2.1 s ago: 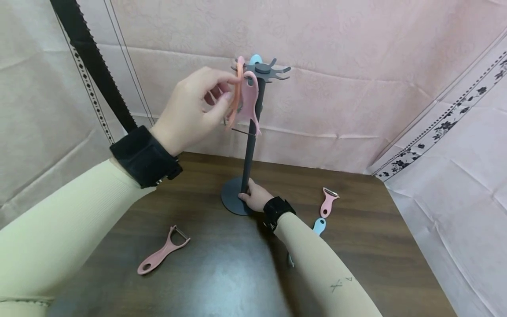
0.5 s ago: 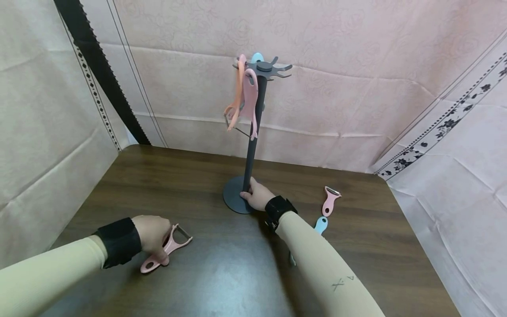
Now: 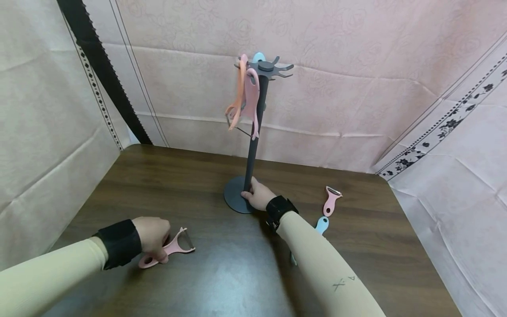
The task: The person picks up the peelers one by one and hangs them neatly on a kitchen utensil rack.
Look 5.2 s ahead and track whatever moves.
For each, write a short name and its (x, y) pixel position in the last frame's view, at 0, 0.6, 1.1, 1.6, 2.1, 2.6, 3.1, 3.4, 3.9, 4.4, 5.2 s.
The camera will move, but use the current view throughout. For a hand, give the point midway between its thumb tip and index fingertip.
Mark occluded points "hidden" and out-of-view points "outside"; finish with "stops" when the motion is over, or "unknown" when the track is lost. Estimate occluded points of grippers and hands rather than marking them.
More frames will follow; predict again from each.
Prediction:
large pink peeler: (171, 248) (174, 237) (185, 205) (192, 161) (191, 146) (205, 138) (240, 123) (254, 115) (265, 111) (266, 110) (267, 107)
left hand: (161, 257) (166, 245) (175, 206) (181, 162) (183, 144) (202, 127) (231, 111) (246, 102) (259, 96) (261, 97) (247, 105)

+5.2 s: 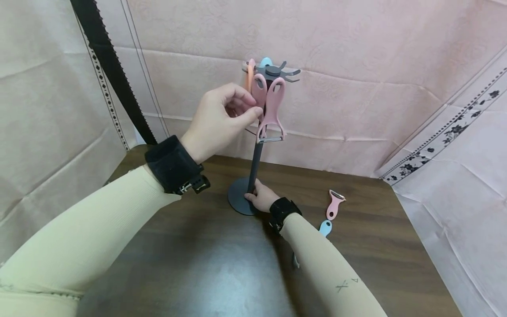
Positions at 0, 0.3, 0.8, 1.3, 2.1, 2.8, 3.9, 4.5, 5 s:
small pink peeler: (334, 204) (334, 204) (334, 204) (334, 204) (331, 209) (325, 202) (335, 147) (320, 84) (302, 70)
left hand: (255, 108) (233, 119) (228, 147) (255, 163) (261, 163) stops
right hand: (245, 190) (245, 191) (258, 192) (322, 201) (334, 203) (333, 199) (335, 157) (320, 96) (302, 81)

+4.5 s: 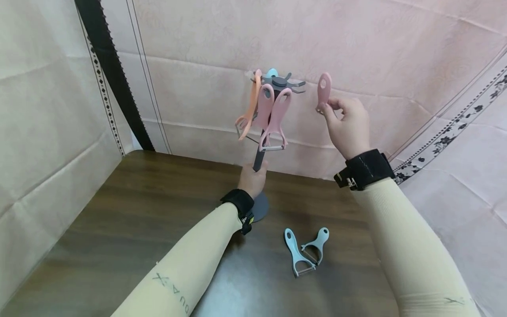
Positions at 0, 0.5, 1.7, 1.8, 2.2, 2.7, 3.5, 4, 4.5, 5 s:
small pink peeler: (323, 93) (306, 79) (292, 77) stops
right hand: (320, 104) (304, 90) (292, 95) (292, 96) (286, 104) (285, 107) (306, 197) (320, 239) stops

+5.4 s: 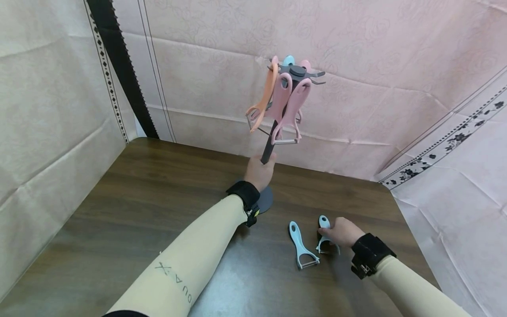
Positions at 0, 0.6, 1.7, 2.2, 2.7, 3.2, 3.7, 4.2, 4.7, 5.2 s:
small blue peeler: (325, 233) (332, 209) (338, 119) (328, 97) (323, 89) (315, 90) (314, 90) (315, 90) (315, 85) (315, 85)
right hand: (325, 237) (332, 211) (334, 130) (325, 112) (318, 104) (311, 108) (308, 108) (305, 106) (316, 116) (300, 160)

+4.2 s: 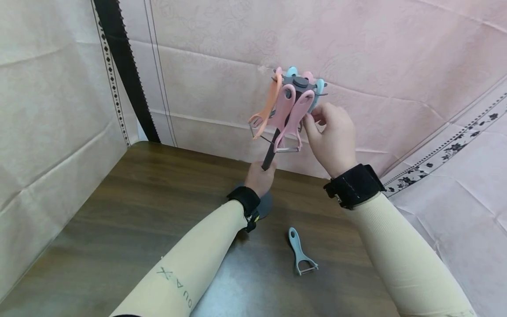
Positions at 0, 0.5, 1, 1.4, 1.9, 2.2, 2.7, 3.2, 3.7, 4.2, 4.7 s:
large blue peeler: (299, 253) (299, 253) (299, 253) (299, 253) (299, 253) (299, 253) (299, 253) (299, 253) (299, 252) (311, 212) (330, 157)
right hand: (307, 115) (317, 124) (301, 166) (296, 221) (298, 246) (296, 250) (300, 254) (299, 252) (298, 250) (310, 212) (328, 159)

